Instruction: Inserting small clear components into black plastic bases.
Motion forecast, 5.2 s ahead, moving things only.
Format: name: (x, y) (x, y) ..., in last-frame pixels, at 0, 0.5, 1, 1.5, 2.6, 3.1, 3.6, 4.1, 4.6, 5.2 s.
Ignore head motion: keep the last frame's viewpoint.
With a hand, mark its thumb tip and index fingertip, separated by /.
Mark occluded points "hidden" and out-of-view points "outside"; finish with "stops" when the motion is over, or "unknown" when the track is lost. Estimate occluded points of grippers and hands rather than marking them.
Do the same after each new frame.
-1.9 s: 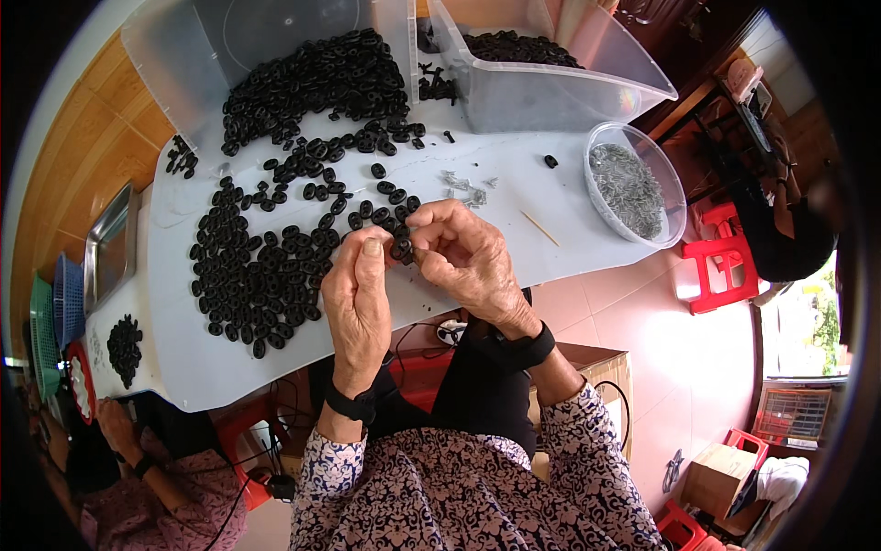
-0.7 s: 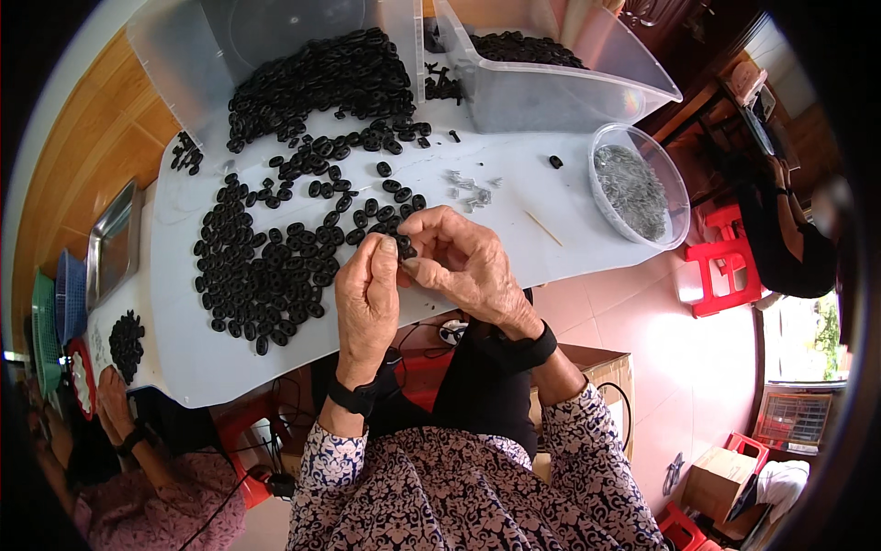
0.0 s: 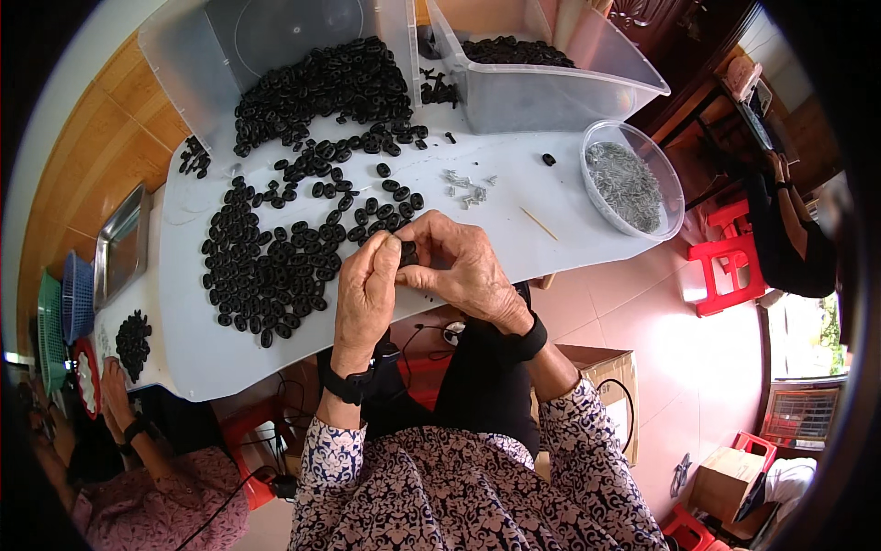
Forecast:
small black plastic insert: hidden hidden hidden hidden (359, 240) (380, 240) (406, 260) (424, 269) stops
left hand: (395, 234)/(397, 258) (399, 236)/(394, 259) (394, 233)/(393, 259) (400, 256)/(410, 283) (336, 239)/(365, 252) (364, 247)/(384, 246) (405, 263)/(413, 266) (419, 274)/(418, 272) stops
right hand: (396, 275)/(404, 244) (396, 267)/(410, 249) (400, 263)/(409, 247) (497, 55)/(496, 49) (369, 234)/(358, 227) (400, 237)/(388, 229) (437, 228)/(439, 228) (442, 180)/(436, 171) (461, 178)/(467, 180) (456, 211)/(456, 210)

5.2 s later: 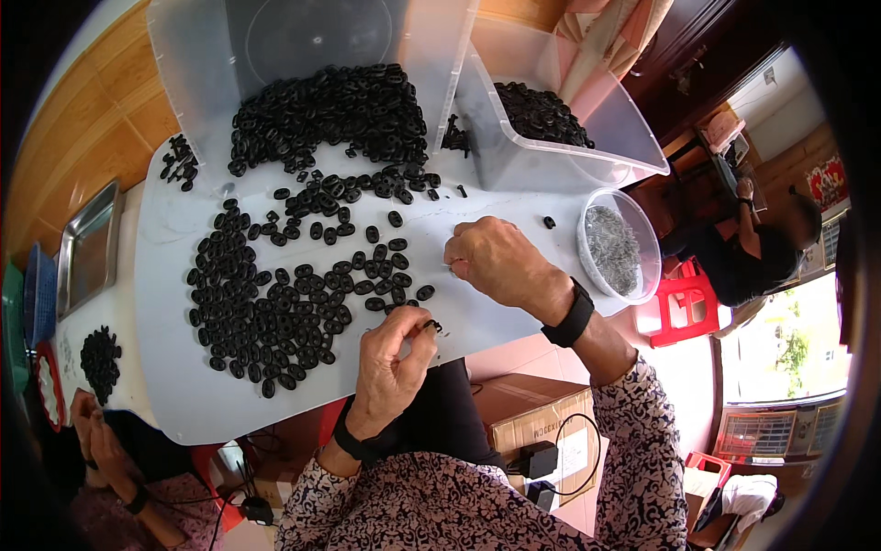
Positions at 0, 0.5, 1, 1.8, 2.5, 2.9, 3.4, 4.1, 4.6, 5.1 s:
small black plastic insert: (434, 325) (427, 318) (422, 315) (428, 316) (426, 314) (426, 314) (452, 289) (435, 304) stops
left hand: (430, 335)/(428, 323) (425, 325)/(427, 322) (420, 319)/(420, 314) (427, 320)/(427, 316) (425, 323)/(425, 320) (424, 319)/(427, 320) (386, 317)/(386, 303) (407, 323)/(397, 297) (422, 327)/(412, 308) (411, 309)/(412, 293)
right hand: (460, 265)/(459, 264) (462, 255)/(458, 250) (440, 303)/(436, 294) (441, 309)/(435, 282) (434, 302)/(432, 305) (431, 302)/(429, 307) (456, 287)/(452, 284) (443, 305)/(435, 299) stops

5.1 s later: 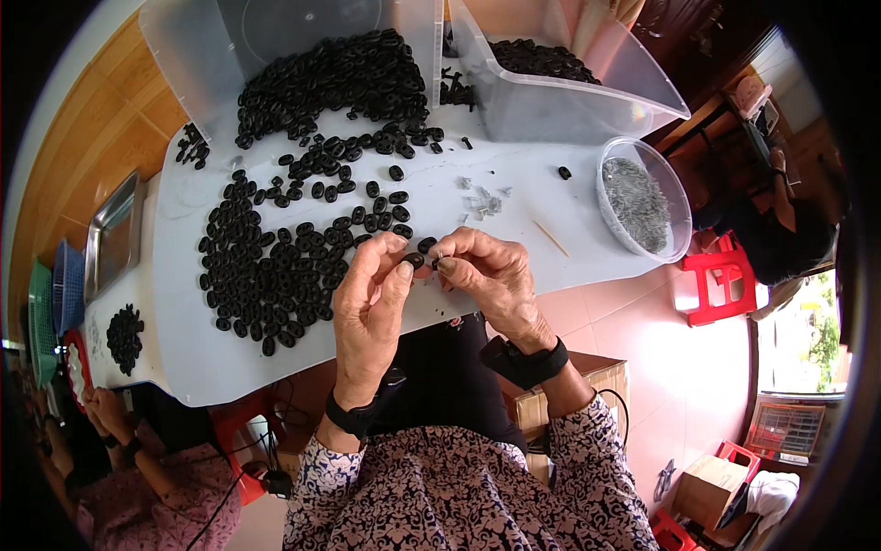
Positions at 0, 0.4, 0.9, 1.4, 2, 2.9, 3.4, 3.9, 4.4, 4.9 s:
black oval plastic base: (413, 260) (406, 257) (423, 263) (426, 262) (426, 278) (424, 278) hidden hidden hidden hidden
left hand: (404, 260)/(408, 245) (397, 256)/(406, 250) (411, 259)/(417, 267) (415, 260)/(424, 265) (416, 265)/(417, 284) (408, 265)/(417, 283) (421, 278)/(425, 299) (423, 281)/(421, 298) (426, 286)/(420, 299) (432, 292)/(428, 297)
right hand: (443, 263)/(434, 256) (433, 272)/(423, 253) (431, 272)/(423, 245) (435, 269)/(428, 243) (413, 304)/(422, 267) (420, 292)/(423, 276) (545, 95)/(539, 89) (479, 228)/(479, 228) (449, 220)/(439, 208) (426, 216)/(424, 212)

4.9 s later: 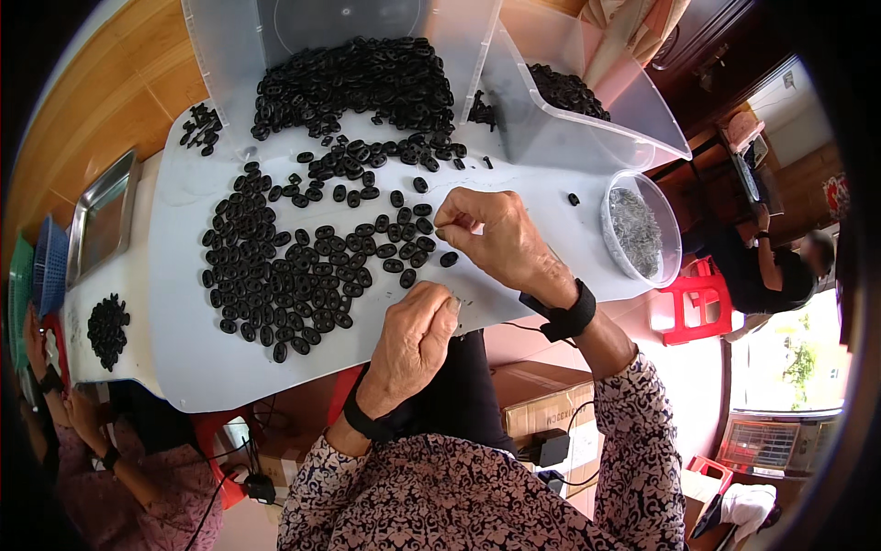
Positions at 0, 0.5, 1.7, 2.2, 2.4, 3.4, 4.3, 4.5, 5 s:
small black plastic insert: hidden hidden (376, 169) (378, 172) (378, 174) (453, 292) stops
tiny clear spring component: (435, 227) (467, 302) (474, 310) (470, 308) (466, 304) (456, 280) (459, 284) hidden hidden
right hand: (450, 230)/(447, 225) (447, 229)/(435, 213) (390, 161)/(384, 154) (387, 164)/(395, 163) (396, 171)/(400, 170) (461, 270)/(456, 256) (465, 276)/(465, 265) (462, 276)/(462, 267) (459, 284)/(457, 285)

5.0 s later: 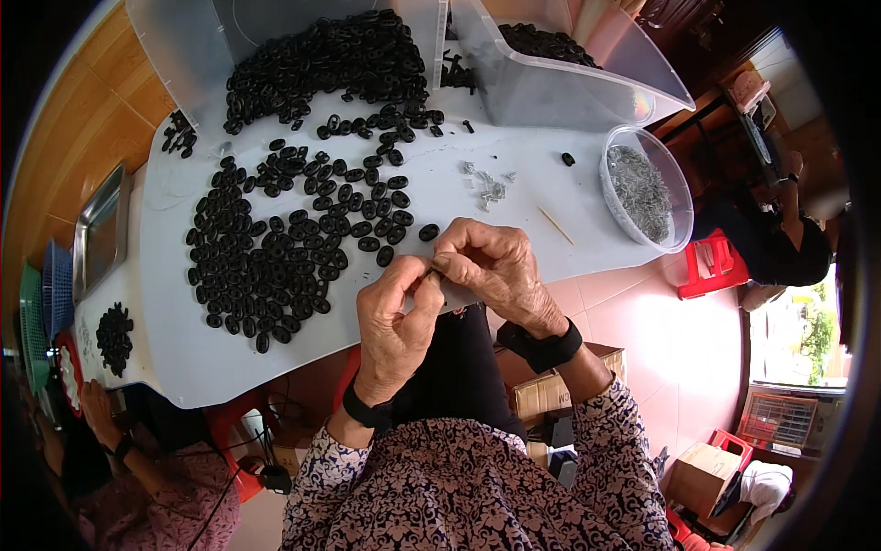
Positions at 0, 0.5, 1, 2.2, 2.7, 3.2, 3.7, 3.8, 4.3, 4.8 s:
small black plastic insert: (434, 270) (434, 265) (430, 257) (436, 249) (442, 252) (431, 260) (427, 263) (425, 261) (420, 275) (421, 277)
black oval plastic base: (385, 256) (385, 256) (385, 256) (406, 257) (427, 256) (417, 258) (415, 254) (417, 254) (412, 257) (421, 262)
left hand: (433, 278)/(431, 276) (431, 274)/(432, 272) (412, 261)/(422, 264) (405, 266)/(400, 251) (424, 265)/(429, 256) (425, 262)/(418, 242) (404, 252)/(405, 245) (409, 254)/(411, 244) (402, 252)/(406, 254) (409, 251)/(415, 255)
right hand: (439, 259)/(439, 261) (439, 252)/(439, 259) (441, 248)/(438, 252) (442, 250)/(438, 246) (445, 249)/(440, 244) (437, 260)/(430, 251) (434, 266)/(427, 248) (433, 263)/(426, 244) (426, 279)/(422, 242) (429, 282)/(418, 244)

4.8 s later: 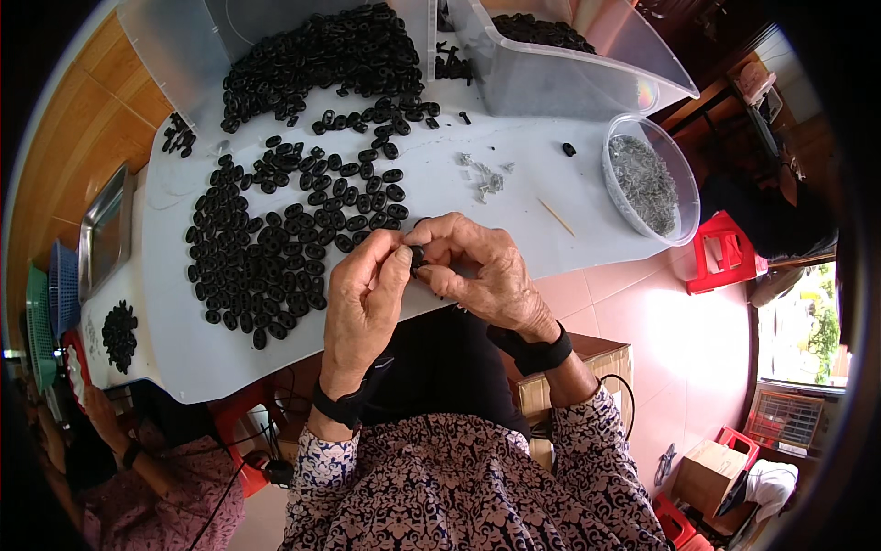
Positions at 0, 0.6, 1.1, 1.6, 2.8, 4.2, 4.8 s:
left hand: (403, 245)/(411, 249) (408, 243)/(412, 261) (406, 243)/(403, 263) (404, 240)/(397, 274) (407, 240)/(406, 263) (412, 240)/(403, 265) (415, 241)/(409, 268)
right hand: (424, 277)/(413, 238) (430, 268)/(419, 238) (432, 268)/(421, 235) (410, 289)/(415, 240) (417, 279)/(417, 239) (416, 273)/(429, 249) (422, 270)/(430, 252)

